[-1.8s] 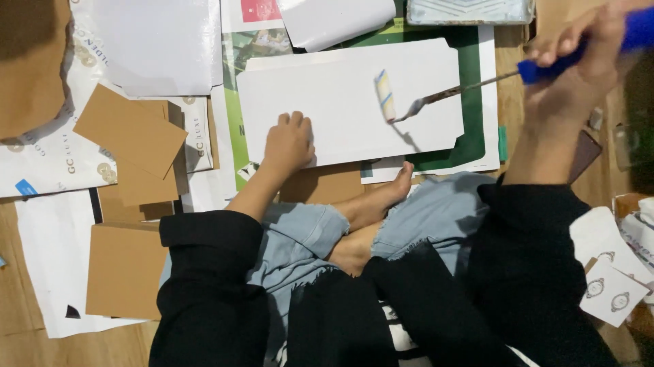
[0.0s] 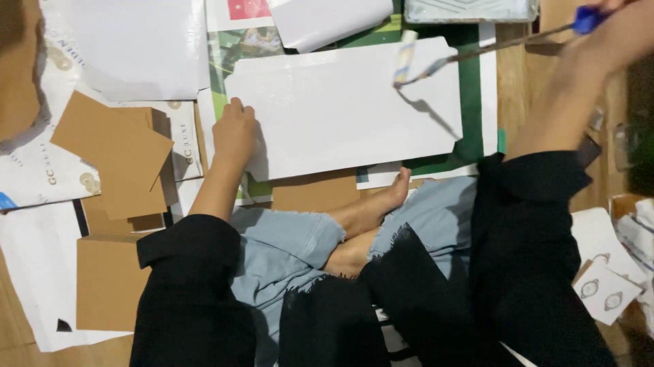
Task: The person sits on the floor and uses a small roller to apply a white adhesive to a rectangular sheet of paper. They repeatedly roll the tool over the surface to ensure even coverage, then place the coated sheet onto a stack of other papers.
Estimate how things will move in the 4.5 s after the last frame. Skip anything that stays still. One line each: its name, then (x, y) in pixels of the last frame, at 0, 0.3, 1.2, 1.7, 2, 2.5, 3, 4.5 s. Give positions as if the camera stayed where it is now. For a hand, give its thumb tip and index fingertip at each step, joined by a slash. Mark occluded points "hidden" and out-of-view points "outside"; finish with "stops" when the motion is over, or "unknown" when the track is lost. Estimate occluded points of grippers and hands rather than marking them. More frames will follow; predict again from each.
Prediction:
small paint roller with blue handle: (542, 36) (548, 54) (571, 120) (578, 148) (474, 141) (464, 151) (559, 153) (602, 142)
left hand: (244, 135)/(247, 125) (253, 136)/(249, 119) (263, 159)/(243, 105) (255, 153)/(243, 108) (254, 150)/(244, 108) (258, 157)/(245, 110) (249, 150)/(240, 108) (365, 185)/(370, 174)

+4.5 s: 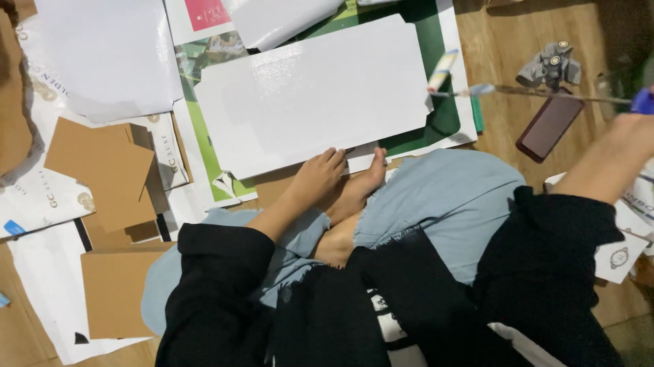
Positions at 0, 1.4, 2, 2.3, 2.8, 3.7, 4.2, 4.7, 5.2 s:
small paint roller with blue handle: (572, 97) (550, 94) (454, 129) (407, 130) (322, 120) (254, 80) (252, 46) (265, 40) (381, 47)
left hand: (340, 173)/(343, 161) (330, 168)/(338, 156) (208, 155)/(203, 137) (191, 153)/(187, 130) (153, 143)/(149, 118) (119, 134)/(157, 102) (134, 128)/(168, 101) (155, 124)/(185, 105) (127, 124)/(172, 103)
right hand: outside/(639, 94) outside/(636, 71) (496, 84)/(505, 88) (439, 85)/(454, 89) (335, 60)/(345, 67) (265, 12)/(286, 24) outside outside outside

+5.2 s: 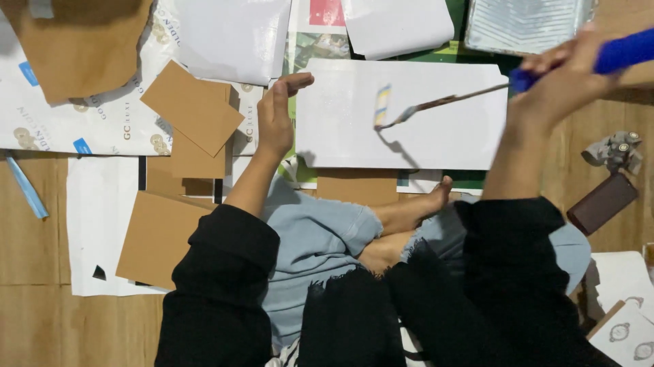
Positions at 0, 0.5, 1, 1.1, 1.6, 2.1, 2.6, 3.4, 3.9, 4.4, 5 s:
small paint roller with blue handle: (509, 85) (461, 104) (591, 131) (611, 142) (547, 74) (618, 136) (639, 202) (622, 194) (635, 187) (615, 180) outside
left hand: (277, 84)/(309, 79) (272, 84)/(300, 78) (345, 139)/(338, 124) (351, 153)/(346, 138) (338, 146)/(337, 133) (324, 129)/(311, 116) (313, 120)/(301, 127) (308, 124)/(294, 131) (297, 116)/(268, 114) (291, 113)/(286, 117) (272, 108)/(270, 113)
right hand: (581, 33)/(573, 48) (512, 44)/(520, 66) outside outside (619, 38)/(611, 57) outside outside outside outside outside outside

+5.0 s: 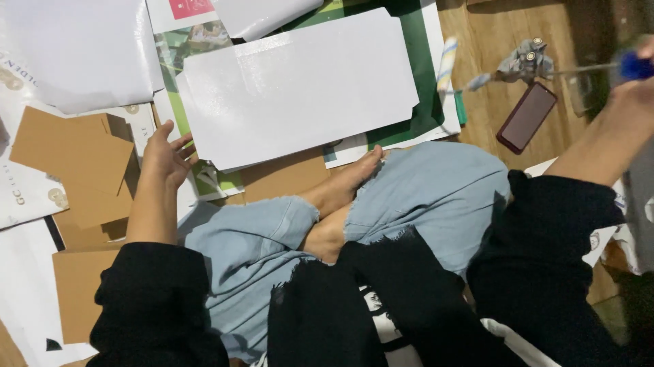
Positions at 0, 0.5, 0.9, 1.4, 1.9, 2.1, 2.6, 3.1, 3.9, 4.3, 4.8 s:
small paint roller with blue handle: (577, 69) (356, 98) (391, 37) (437, 42) (523, 35) (509, 50) (484, 0) (463, 10) stops
white paper sheet with notched corners: (297, 89) (297, 89) (297, 89) (297, 89) (297, 89) (297, 89) (319, 85) (315, 86) (298, 91) (299, 80) outside
left hand: (169, 122)/(173, 126) (180, 122)/(202, 134) (171, 118)/(197, 131) (189, 121)/(208, 136) (199, 129)/(199, 129) (195, 125)/(200, 124) (197, 130)/(195, 120) (218, 136)/(204, 117) (180, 130)/(177, 124) (174, 101)/(172, 90) outside
right hand: outside/(649, 62) (386, 37)/(390, 57) outside outside (622, 6)/(607, 17) (607, 4)/(596, 19) (534, 28)/(492, 39) (412, 60)/(418, 60) (416, 62)/(414, 59) (388, 83)/(385, 61) (323, 68)/(337, 47)

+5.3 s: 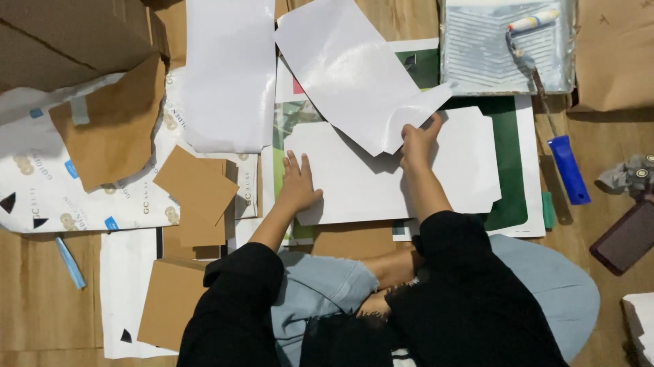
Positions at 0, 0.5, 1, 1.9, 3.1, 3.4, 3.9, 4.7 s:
white paper sheet with notched corners: (349, 76) (357, 82) (358, 85) (398, 160) (396, 147) (391, 135) (386, 31) (367, 50)
left hand: (321, 193)/(302, 157) (321, 192)/(302, 155) (326, 191)/(305, 154) (244, 152)/(272, 144) (270, 161)/(268, 157) (230, 135)/(252, 127) (348, 189)/(323, 152) (352, 185)/(326, 151)
right hand: (405, 135)/(431, 118) (407, 133)/(415, 137) (402, 142)/(413, 141) (495, 203)/(501, 165) (491, 179)/(496, 160) (493, 180)/(495, 157) (409, 99)/(416, 97) (395, 85)/(393, 100)

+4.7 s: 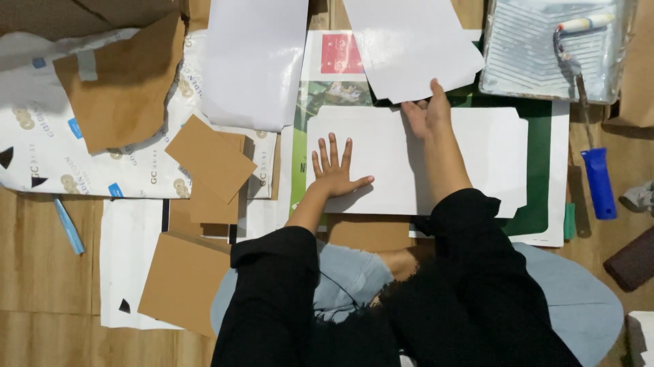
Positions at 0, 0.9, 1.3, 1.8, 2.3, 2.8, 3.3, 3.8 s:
small paint roller with blue handle: (588, 127) (588, 127) (584, 127) (593, 114) (610, 123) (568, 61) (576, 45) (561, 85)
white paper sheet with notched corners: (407, 36) (398, 25) stops
left hand: (375, 178)/(350, 139) (378, 172)/(352, 138) (385, 166)/(350, 143) (343, 162)/(319, 144) (373, 170)/(343, 146) (388, 178)/(366, 148) stops
right hand: (434, 78)/(426, 92) (513, 109)/(498, 105) (596, 194)/(620, 204) (607, 188)/(617, 189) (644, 190)/outside (554, 107)/(566, 93) (573, 82)/(581, 75) (550, 133)/(558, 125)

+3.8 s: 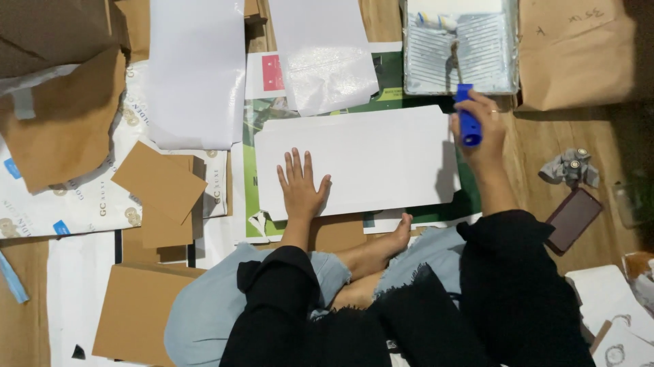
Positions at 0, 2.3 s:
small paint roller with blue handle: (460, 77) (501, 136)
left hand: (331, 176)/(308, 153) (329, 179)/(326, 160)
right hand: (453, 117)/(458, 109) (580, 114)/(553, 106)

